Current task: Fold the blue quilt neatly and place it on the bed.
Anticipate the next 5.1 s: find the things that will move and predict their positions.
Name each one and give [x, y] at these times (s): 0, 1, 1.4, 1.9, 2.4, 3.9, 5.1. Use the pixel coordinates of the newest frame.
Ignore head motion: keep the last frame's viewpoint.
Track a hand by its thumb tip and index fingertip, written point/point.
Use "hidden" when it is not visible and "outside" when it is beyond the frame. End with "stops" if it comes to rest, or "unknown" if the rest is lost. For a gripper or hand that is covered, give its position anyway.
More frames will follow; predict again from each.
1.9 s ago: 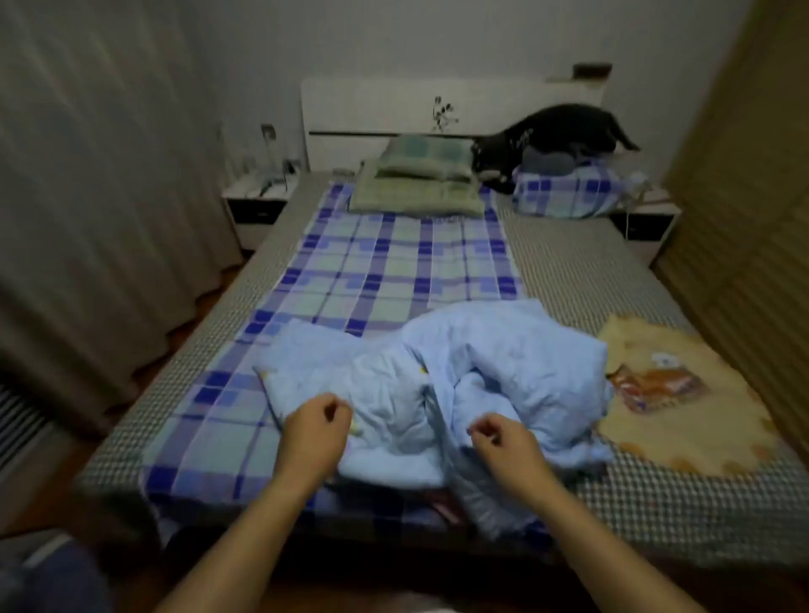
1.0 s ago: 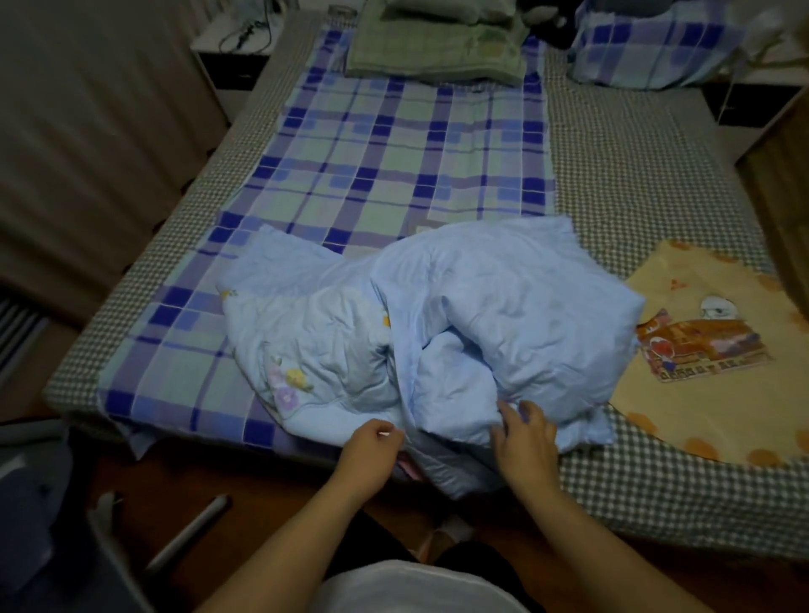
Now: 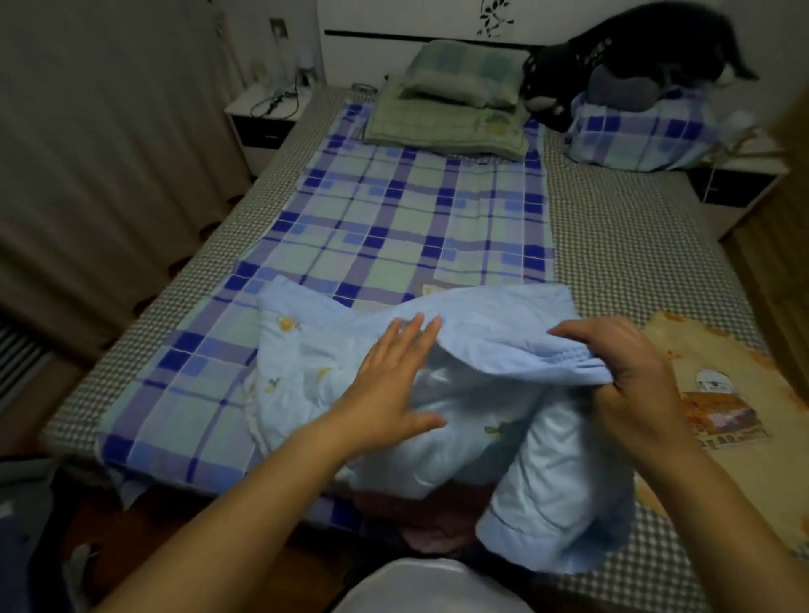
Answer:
light blue quilt: [461, 404] [498, 11] outside [505, 364] [488, 427] outside [405, 403]
left hand: [447, 418]/[438, 320] outside outside [252, 473]/[275, 446] [408, 612]/[389, 599] unknown
right hand: [582, 353]/[550, 334] outside unknown

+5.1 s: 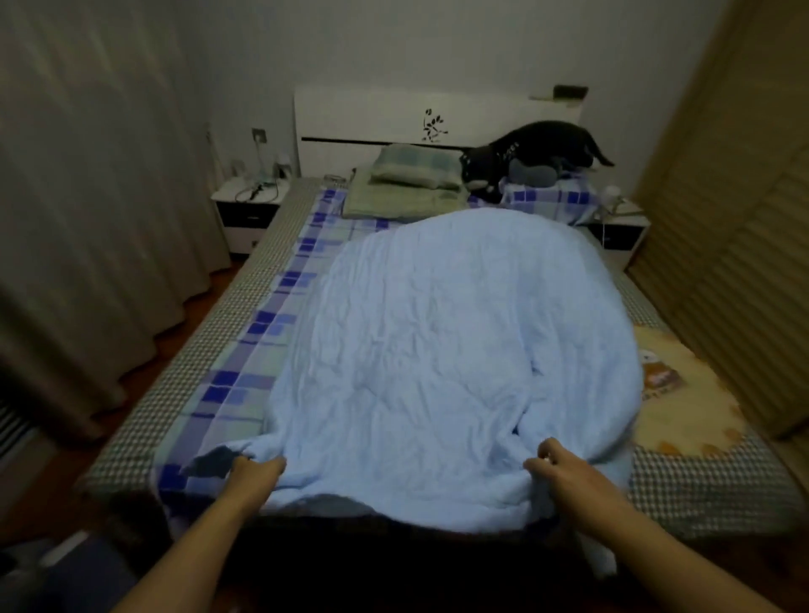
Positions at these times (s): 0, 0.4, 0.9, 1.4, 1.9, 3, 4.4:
light blue quilt: [455, 367] [436, 390] [453, 356] [462, 376] [450, 394] [416, 407] [687, 390]
left hand: [280, 465]/[253, 468] [235, 430]/[221, 448] [441, 516]/[449, 444] [382, 512]/[407, 467] [354, 501]/[355, 509] [369, 590]/[351, 537] [709, 331]/[694, 310]
right hand: [528, 483]/[537, 476] [628, 522]/[633, 512] [437, 484]/[439, 476] [581, 554]/[583, 554] [649, 505]/[646, 465] [413, 558]/[469, 481] outside

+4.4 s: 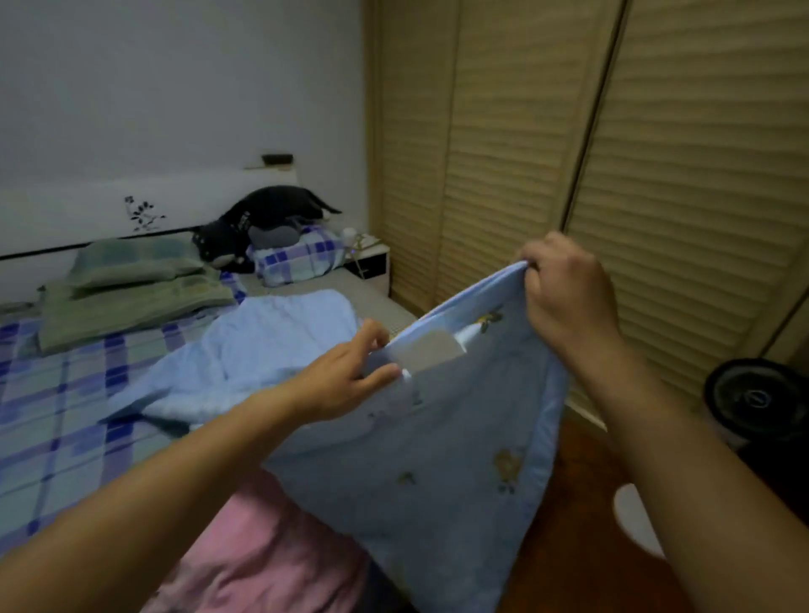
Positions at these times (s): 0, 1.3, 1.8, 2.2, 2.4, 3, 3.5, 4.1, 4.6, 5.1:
light blue quilt: [404, 430] [373, 307] [338, 214] [262, 221] [306, 291] [356, 352] [329, 385] [363, 356] [378, 279] [336, 205]
left hand: [401, 368]/[387, 353] [340, 323]/[336, 327] [125, 121]/[109, 126] [83, 192]/[79, 189] [139, 321]/[144, 337] [192, 360]/[202, 380] [192, 433]/[196, 449] [277, 412]/[255, 434] [271, 280]/[264, 291] [172, 94]/[171, 107]
right hand: [534, 266]/[520, 270] [496, 61]/[484, 58] [461, 34]/[452, 43] [409, 88]/[400, 93] [397, 115]/[392, 116] [432, 249]/[428, 252] [436, 337]/[445, 348] [442, 248]/[442, 252] [463, 107]/[465, 115] [453, 54]/[452, 68]

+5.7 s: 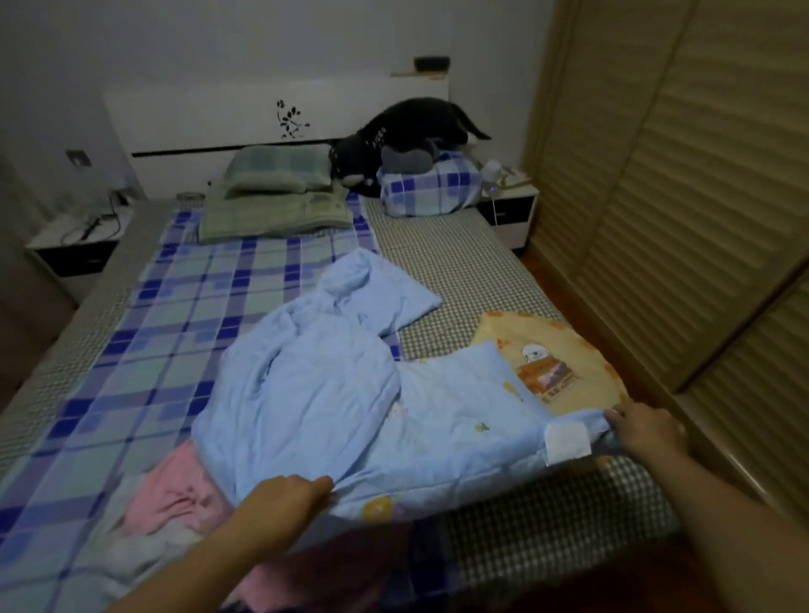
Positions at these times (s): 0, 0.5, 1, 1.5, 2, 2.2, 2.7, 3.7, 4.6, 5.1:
light blue quilt: [373, 404] [352, 395] [323, 389] [342, 375] [355, 385] [347, 387] [269, 147] [340, 354] [344, 344] [338, 351]
left hand: [339, 495]/[323, 486] [386, 474]/[382, 469] [225, 457]/[215, 458] [351, 413]/[350, 418] [366, 443]/[369, 445] [345, 389]/[346, 394] outside [260, 471]/[245, 474] [324, 424]/[329, 400] [229, 409]/[238, 412]
right hand: [611, 410]/[612, 419] [373, 482]/[356, 449] [414, 492]/[427, 477] [396, 527]/[378, 518] [419, 516]/[394, 495] [459, 494]/[431, 483] outside [489, 441]/[482, 402] [343, 440]/[341, 444] [373, 420]/[346, 408]

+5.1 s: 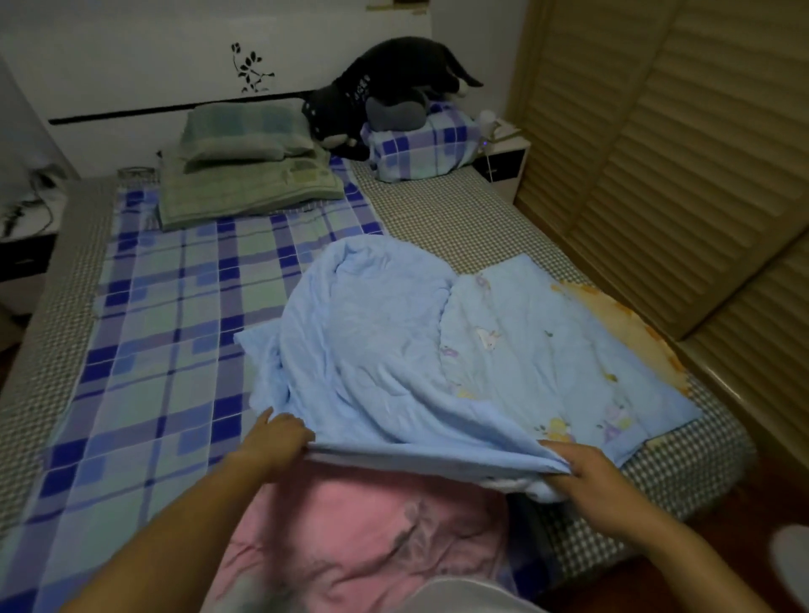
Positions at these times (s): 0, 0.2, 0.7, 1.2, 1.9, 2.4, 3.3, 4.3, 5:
light blue quilt: [436, 367] [435, 351] [374, 430] [396, 396] [378, 378] [371, 449] [351, 435] [359, 426] [378, 397]
left hand: [299, 446]/[307, 446] [262, 305]/[273, 300] [184, 612]/[159, 607] [466, 428]/[477, 407] [222, 301]/[254, 276] [209, 603]/[210, 607] [319, 576]/[297, 596] [316, 590]/[311, 605] [239, 491]/[242, 494]
right hand: [528, 457]/[508, 452] [522, 434]/[487, 415] [452, 552]/[445, 545] [494, 571]/[452, 521] [471, 438]/[429, 406] [474, 540]/[459, 532] [442, 437]/[422, 422] [464, 384]/[428, 365] [499, 283]/[480, 283]

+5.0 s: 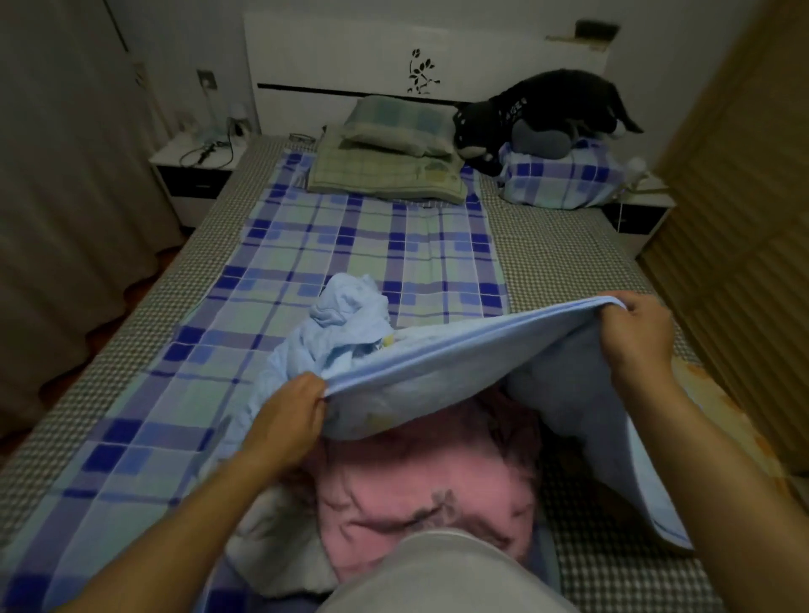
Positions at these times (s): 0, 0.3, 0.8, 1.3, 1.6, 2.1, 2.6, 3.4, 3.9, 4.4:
light blue quilt: [455, 367] [467, 341] [467, 382] [456, 380] [387, 307] [414, 382] [411, 340] [418, 354] [426, 328] [440, 300]
left hand: [320, 395]/[320, 401] [351, 384]/[356, 385] [440, 419]/[439, 397] [310, 372]/[307, 367] [188, 141]/[189, 137] [292, 511]/[286, 479] [409, 429]/[356, 392] [387, 420]/[377, 418] [406, 354]/[387, 342] [304, 365]/[310, 367]
right hand: [606, 305]/[585, 301] [639, 273]/[619, 282] [420, 475]/[402, 446] [570, 323]/[552, 300] [526, 243]/[510, 233] [526, 321]/[519, 325] [456, 258]/[438, 246] [423, 212]/[414, 204] [432, 201]/[422, 194] [502, 173]/[484, 160]

